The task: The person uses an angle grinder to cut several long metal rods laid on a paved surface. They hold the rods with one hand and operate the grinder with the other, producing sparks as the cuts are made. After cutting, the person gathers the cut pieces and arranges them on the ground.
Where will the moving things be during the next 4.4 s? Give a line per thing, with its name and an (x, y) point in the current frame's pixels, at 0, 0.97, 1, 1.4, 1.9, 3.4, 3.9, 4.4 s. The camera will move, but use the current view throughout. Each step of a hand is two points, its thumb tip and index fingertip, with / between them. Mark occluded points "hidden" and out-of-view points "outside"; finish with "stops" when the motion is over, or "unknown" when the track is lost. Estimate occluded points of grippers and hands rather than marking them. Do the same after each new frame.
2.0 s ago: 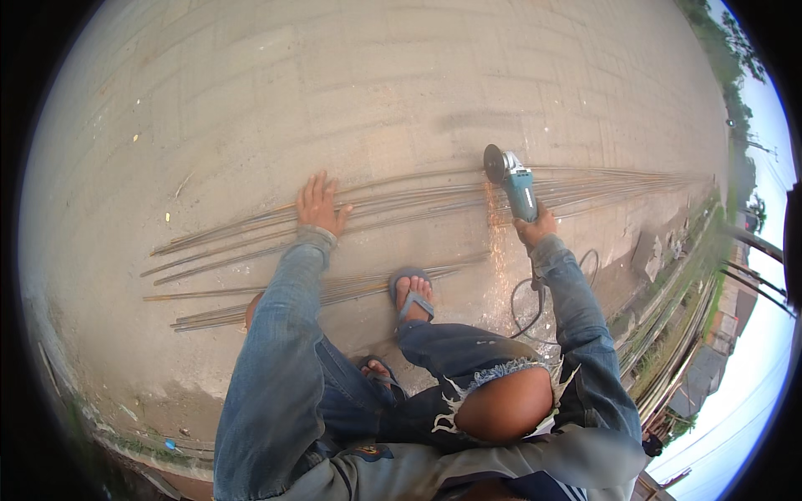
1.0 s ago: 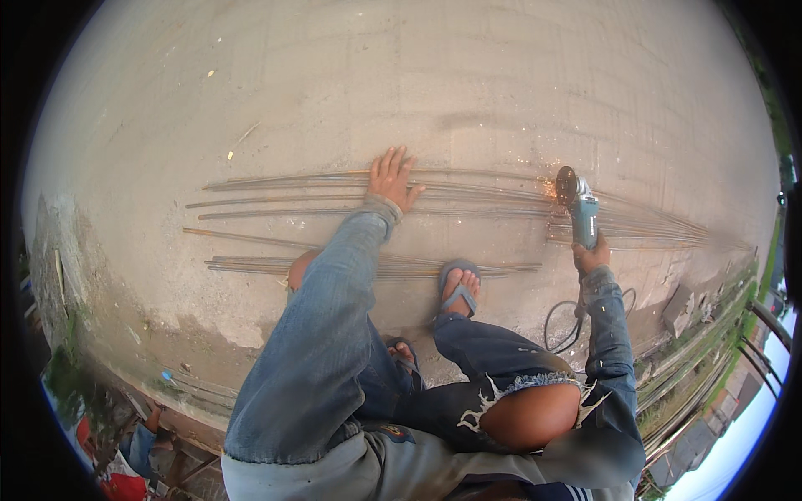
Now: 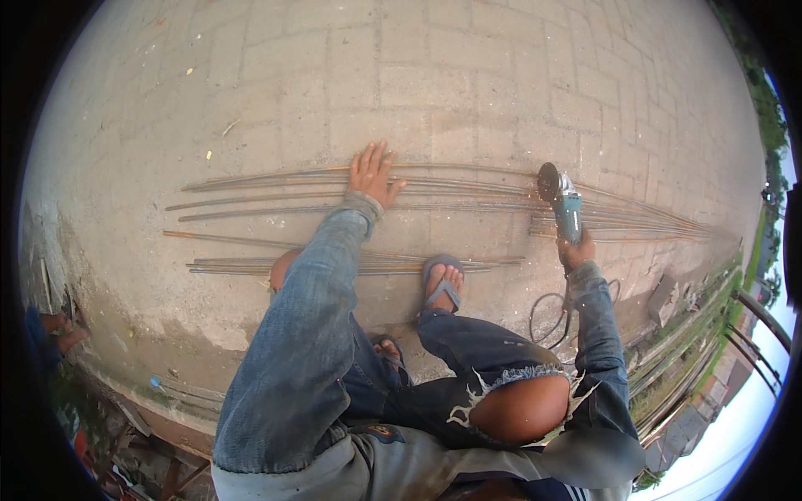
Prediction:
teal angle grinder: (565, 208) (566, 209) (566, 209) (594, 191) (572, 309) (523, 366) (495, 378) (489, 376)
right hand: (560, 238)/(577, 224) (561, 240)/(578, 224) (561, 241)/(578, 224) (587, 223)/(591, 215) (570, 336)/(558, 315) (479, 356)/(477, 355) (456, 368)/(457, 377) (435, 378)/(436, 385)

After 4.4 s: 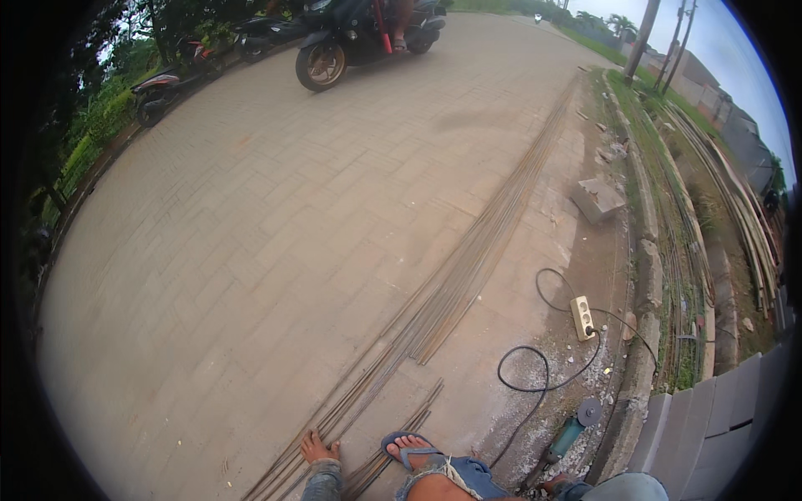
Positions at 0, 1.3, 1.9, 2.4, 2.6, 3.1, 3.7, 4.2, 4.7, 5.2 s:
teal angle grinder: (569, 433) (561, 406) stops
long thin metal rod: (358, 408) (346, 430) (349, 407) (338, 418) (339, 428) (336, 425) (368, 417) (349, 439) (352, 406) (378, 430)
left hand: (336, 445)/(313, 432) (325, 461)/(316, 466) (315, 457)/(304, 469) (293, 475)/(287, 485) (289, 484)/(281, 497) (278, 472)/(275, 485) (302, 490)/outside (290, 484)/(285, 497) (287, 490)/(272, 487) outside
right hand: (538, 481)/(550, 481) (386, 403)/(377, 387) (368, 396)/(369, 391) (352, 416)/(356, 404) (355, 415)/(363, 404) (352, 422)/(363, 412) (372, 420)/(382, 407) (357, 436)/(368, 425) (362, 412)/(364, 400) (383, 425)/(381, 412)

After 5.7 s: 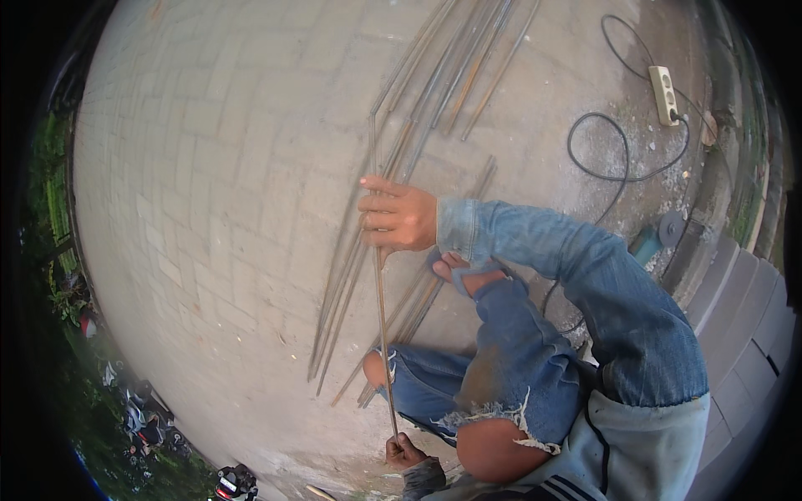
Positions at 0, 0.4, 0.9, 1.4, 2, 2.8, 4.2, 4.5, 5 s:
long thin metal rod: (378, 269) (344, 287) (370, 256) (412, 282) (414, 279) hidden hidden hidden hidden
short metal rod piece: hidden hidden hidden hidden hidden hidden (452, 191) (428, 214) (391, 251)
left hand: (400, 431)/(406, 441) (366, 415)/(374, 429) (315, 405)/(312, 412) (366, 348)/(364, 351) (367, 284)/(365, 284) (427, 139)/(417, 156) (444, 196)/(431, 191) (416, 260)/(406, 244) (370, 243)/(356, 234)
right hand: (386, 245)/(374, 235) (355, 270)/(364, 261) (396, 223)/(386, 216) (449, 201)/(443, 198) (415, 186)/(408, 180) (458, 258)/(444, 248) (610, 267)/(614, 260) (594, 248)/(598, 240) (573, 233)/(575, 223)

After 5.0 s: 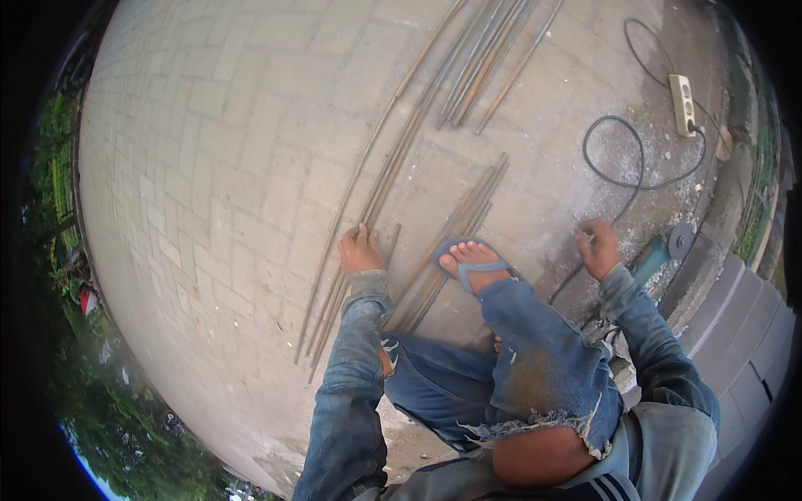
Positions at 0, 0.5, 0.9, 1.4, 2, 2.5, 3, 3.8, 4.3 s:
long rusty metal rod: (341, 213) (341, 213) (341, 213) (341, 213) (349, 204) (410, 244) (293, 238) (326, 245) (396, 273)
long thin metal rod: (375, 219) (381, 222) (369, 242) stops
left hand: (373, 234)/(359, 225) (374, 230)/(363, 228) (406, 283)/(401, 279) (335, 238)/(323, 237) (330, 252)/(335, 274) (373, 287)/(376, 316) (289, 240)/(274, 251) (324, 246)/(317, 244) (373, 279)/(365, 280)
right hand: (582, 238)/(585, 228) (581, 240)/(584, 231) (582, 241)/(584, 232) (581, 237)/(584, 228) (566, 235)/(568, 225) (558, 235)/(559, 226) (560, 238)/(561, 228) (554, 235)/(555, 225) (555, 215)/(554, 203)

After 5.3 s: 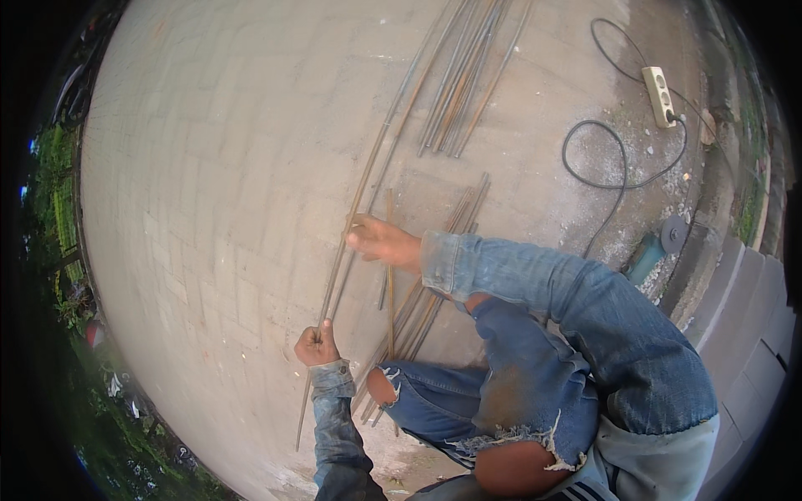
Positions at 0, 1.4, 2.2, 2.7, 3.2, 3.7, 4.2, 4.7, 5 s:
long thin metal rod: (348, 228) (367, 234) (273, 283) (349, 258) (372, 283) hidden hidden hidden hidden
long thin metal rod: (355, 254) (379, 250) (360, 261) (360, 261) (360, 261) (360, 257) (352, 274) (369, 273) (367, 275)
left hand: (323, 321)/(319, 349) (350, 336)/(342, 359) (290, 285)/(269, 312) (340, 344)/(310, 326) (367, 318)/(349, 310) (352, 303)/(341, 300) (336, 342)/(329, 355) (364, 374)/(373, 392) (389, 413)/(407, 422)
right hand: (349, 235)/(349, 229) (358, 220)/(358, 226) (338, 189)/(363, 194) (336, 231)/(350, 221) (387, 260)/(384, 253) (375, 226)/(370, 217) (372, 249)/(369, 235) (388, 250)/(393, 235) (386, 245)/(397, 228)

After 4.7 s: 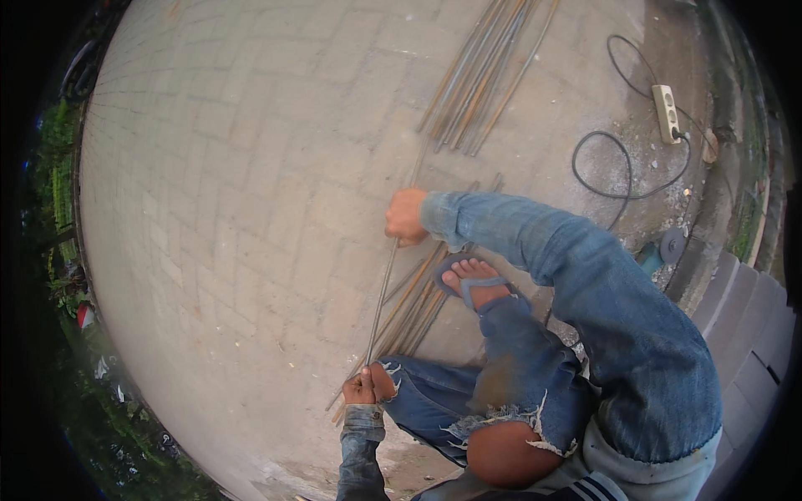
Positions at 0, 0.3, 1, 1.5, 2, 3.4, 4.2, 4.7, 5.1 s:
bundle of cut metal rods: (421, 301) (421, 301) (421, 301) (421, 301) (421, 301) (413, 307) (409, 333) stops
long thin metal rod: (392, 257) (403, 253) (410, 243) (394, 248) (409, 256) hidden hidden hidden hidden
left hand: (365, 366)/(372, 385) (392, 405)/(408, 415) (381, 389)/(387, 402) (345, 370)/(345, 383) (347, 372)/(342, 388) (430, 329)/(386, 292) (435, 310)/(415, 294) (433, 304)/(418, 293) (429, 306)/(423, 300)
right hand: (399, 243)/(404, 228) (398, 237)/(409, 221) (397, 243)/(395, 235) (376, 261)/(388, 257) (390, 250)/(398, 254) (426, 296)/(402, 275) (441, 284)/(430, 281) (441, 284)/(433, 281) (442, 297)/(436, 292)

